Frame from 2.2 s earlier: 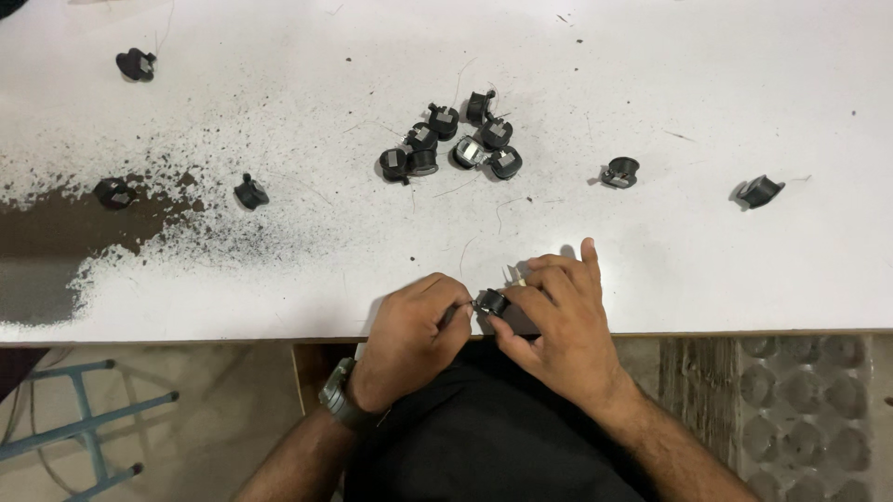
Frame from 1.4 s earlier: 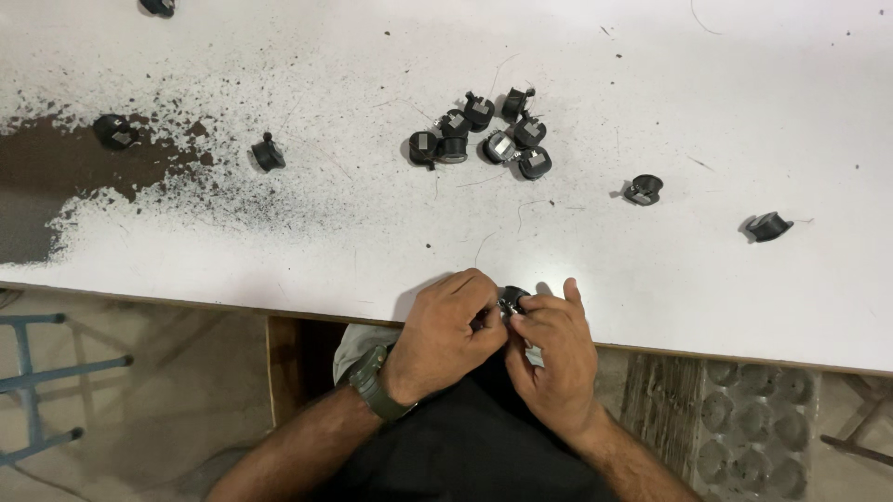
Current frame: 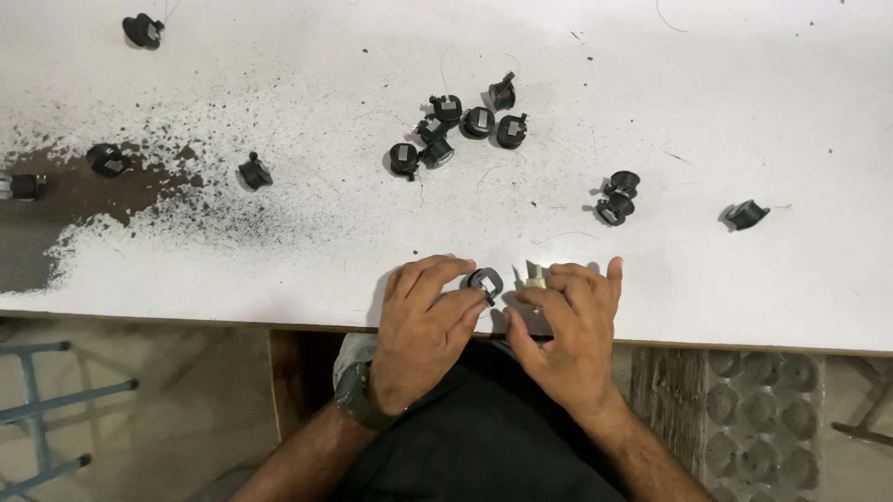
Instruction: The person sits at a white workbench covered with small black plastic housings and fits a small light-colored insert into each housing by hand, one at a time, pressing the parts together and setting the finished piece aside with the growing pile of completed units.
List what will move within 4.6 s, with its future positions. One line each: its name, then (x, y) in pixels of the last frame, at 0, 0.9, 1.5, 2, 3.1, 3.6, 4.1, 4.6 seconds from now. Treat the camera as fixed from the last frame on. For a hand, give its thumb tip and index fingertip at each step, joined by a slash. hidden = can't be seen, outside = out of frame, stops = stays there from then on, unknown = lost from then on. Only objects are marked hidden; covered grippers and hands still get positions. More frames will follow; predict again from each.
small utility knife: (534, 276) (517, 267) (547, 265) (514, 312) (508, 345) (506, 344) (502, 347) (502, 320)
black plastic housing: (484, 286) (491, 304) (490, 299) (492, 302) (479, 293) stops
left hand: (484, 308)/(482, 294) (485, 296)/(481, 290) (475, 308)/(471, 296) (480, 320)/(476, 305) (461, 320)/(462, 303) (463, 311)/(462, 300) stops
right hand: (508, 315)/(517, 294) (478, 331)/(507, 290) (525, 304)/(526, 282) (508, 320)/(512, 299) (491, 331)/(492, 315) (489, 332)/(490, 317) (488, 331)/(488, 324) (489, 323)/(483, 314)

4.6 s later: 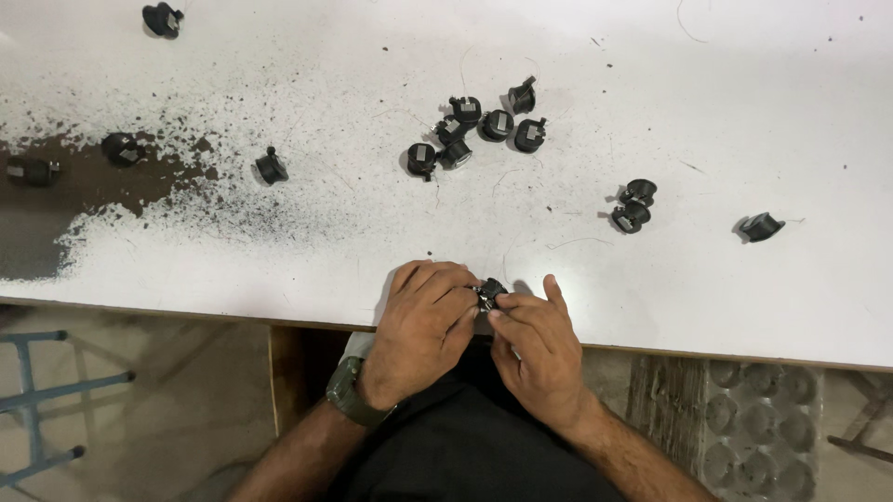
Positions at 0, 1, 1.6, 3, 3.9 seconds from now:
small utility knife: (512, 323) (513, 270) (514, 273) (529, 349) (504, 266)
black plastic housing: (491, 293) (494, 293) (495, 294) (506, 297) (627, 240)
black plastic housing: (421, 159) (421, 159) (421, 159) (421, 159) (487, 291)
left hand: (473, 308)/(476, 300) (471, 303)/(474, 289) (471, 307)/(473, 295) (492, 312)/(485, 308) (470, 288)/(479, 260)
right hand: (498, 326)/(494, 317) (486, 316)/(502, 285) (488, 317)/(506, 286) (510, 329)/(513, 314) (483, 318)/(496, 277)

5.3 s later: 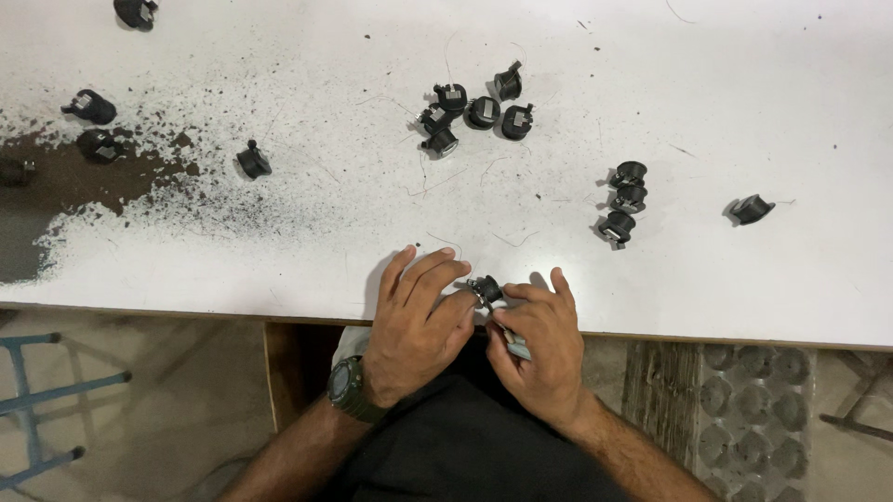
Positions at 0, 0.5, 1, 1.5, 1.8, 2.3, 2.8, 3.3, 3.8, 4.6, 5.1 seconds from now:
small utility knife: (512, 342) (510, 342) (512, 344) (511, 340) (510, 344) (509, 343) (509, 345) (530, 303) (498, 263) stops
left hand: (470, 303)/(472, 295) (471, 315)/(473, 306) (466, 306)/(465, 298) (472, 311)/(470, 309) (476, 311)/(473, 308) (462, 309)/(463, 301) (469, 308)/(471, 296) (451, 300)/(445, 282) (449, 298)/(449, 290) (451, 307)/(456, 293) (447, 303)/(442, 301)
right hand: (490, 328)/(499, 315) (487, 328)/(494, 314) (492, 325)/(498, 316) (490, 324)/(496, 312) (487, 328)/(494, 315) (488, 327)/(493, 316) (490, 327)/(490, 319) (511, 310)/(506, 298) (475, 308)/(487, 275) (467, 315)/(482, 283) (474, 316)/(483, 284)

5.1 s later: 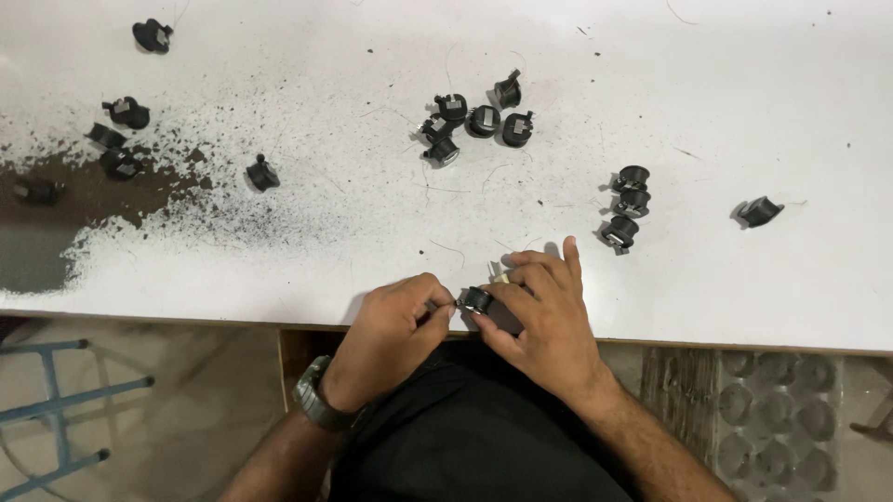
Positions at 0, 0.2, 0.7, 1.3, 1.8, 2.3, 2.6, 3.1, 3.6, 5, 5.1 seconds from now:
small utility knife: (500, 275) (511, 269) (516, 342) (524, 349) (524, 352) (570, 286) (568, 267) (507, 258) (521, 271) (513, 345) (513, 344)
black plastic housing: (474, 300) (479, 299) (483, 301) (485, 303) (486, 304) (544, 253) (608, 193) stops
black plastic housing: (442, 149) (442, 149) (442, 149) (442, 149) (442, 149) (442, 149) (451, 152) (480, 284) (489, 292) stops
left hand: (451, 309)/(447, 308) (460, 312)/(449, 312) (471, 318)/(460, 317) (474, 319)/(464, 317) (476, 320)/(466, 317) (475, 260)/(459, 250) (462, 175)/(446, 148) (474, 318)/(473, 301) (476, 308)/(474, 294) (473, 311)/(469, 306) (471, 312)/(468, 306)
right hand: (480, 322)/(488, 291) (490, 323)/(498, 293) (499, 334)/(502, 318) (503, 336)/(505, 322) (504, 337)/(506, 322) (556, 280)/(561, 269) (569, 285)/(560, 275) (487, 300)/(497, 275) (495, 315)/(507, 283) (493, 329)/(496, 317) (495, 330)/(496, 318)

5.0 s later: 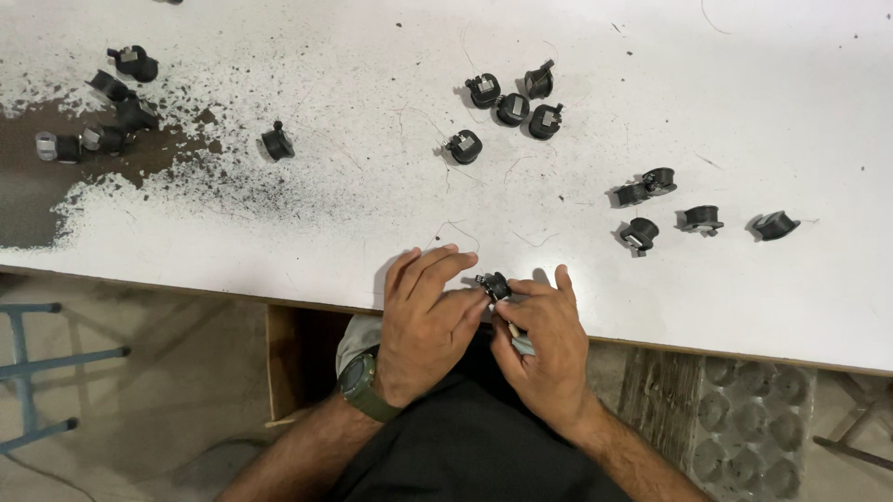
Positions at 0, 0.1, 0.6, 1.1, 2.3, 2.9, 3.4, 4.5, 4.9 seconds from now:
small utility knife: (518, 339) (517, 339) (519, 345) (538, 300) (501, 268) (508, 268) (546, 336) (537, 335) (544, 317)
black plastic housing: (495, 286) (494, 286) (494, 288) (495, 286) (476, 292) (483, 293) (499, 290) (516, 286) (531, 273)
left hand: (480, 303)/(477, 296) (478, 303)/(475, 297) (479, 303)/(479, 294) (465, 292)/(464, 263) (447, 299)/(450, 293) (464, 293)/(464, 291) (483, 297)/(479, 293) (498, 298)/(492, 297) (499, 281)/(485, 274)
right hand: (498, 322)/(503, 310) (500, 323)/(503, 311) (499, 324)/(500, 315) (515, 311)/(510, 294) (472, 313)/(490, 283) (483, 316)/(493, 281) (513, 319)/(520, 301) (518, 321)/(527, 307) (534, 303)/(541, 290)

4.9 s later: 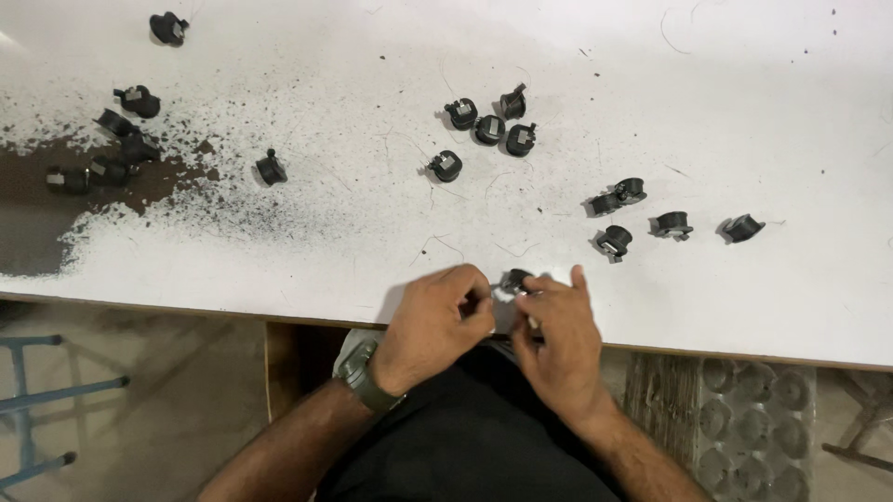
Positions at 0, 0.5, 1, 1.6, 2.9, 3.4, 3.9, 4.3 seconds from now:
small utility knife: (533, 326) (558, 274) (510, 277) (528, 306) (507, 353) (505, 350) (527, 273) (507, 278)
black plastic housing: (516, 283) (591, 226) stops
black plastic housing: (445, 165) (452, 203) (491, 303) (482, 302) (480, 299) stops
left hand: (487, 292)/(474, 286) (459, 219)/(459, 197) (466, 324)/(486, 293) (471, 324)/(464, 308) (468, 313)/(467, 307) (465, 314)/(467, 309) (489, 291)/(481, 270) (455, 314)/(455, 281)
right hand: (523, 313)/(528, 299) (551, 297)/(541, 283) (488, 323)/(498, 291) (499, 332)/(508, 314) (491, 340)/(496, 330) (491, 331)/(487, 323) (500, 320)/(512, 286) (481, 318)/(497, 289)

